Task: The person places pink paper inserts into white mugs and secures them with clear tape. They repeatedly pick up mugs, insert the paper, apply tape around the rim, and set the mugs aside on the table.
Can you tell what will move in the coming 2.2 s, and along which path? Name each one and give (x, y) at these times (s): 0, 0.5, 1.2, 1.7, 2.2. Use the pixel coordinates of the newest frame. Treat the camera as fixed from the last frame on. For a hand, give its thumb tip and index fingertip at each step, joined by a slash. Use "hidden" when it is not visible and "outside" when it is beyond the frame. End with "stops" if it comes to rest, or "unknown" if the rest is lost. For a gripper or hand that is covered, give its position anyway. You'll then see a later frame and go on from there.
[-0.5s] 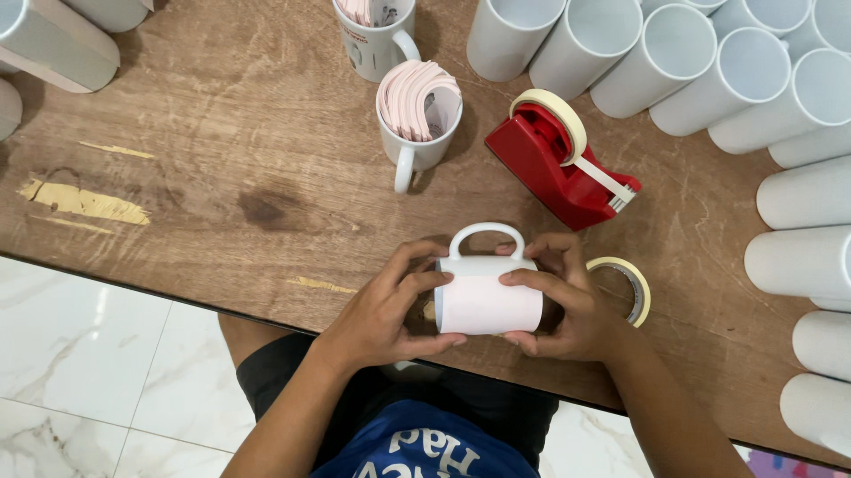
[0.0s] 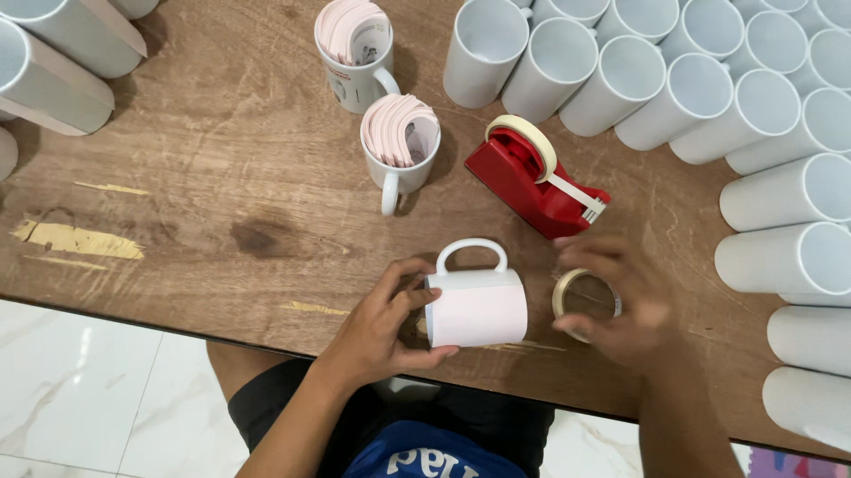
small strip of tape: hidden (581, 196) (590, 199) (609, 217) (623, 200)
right hand: (547, 323)/(559, 255) (596, 196)/(588, 186) (607, 202)/(598, 208) (608, 220)/(627, 210) (632, 206)/(628, 183)

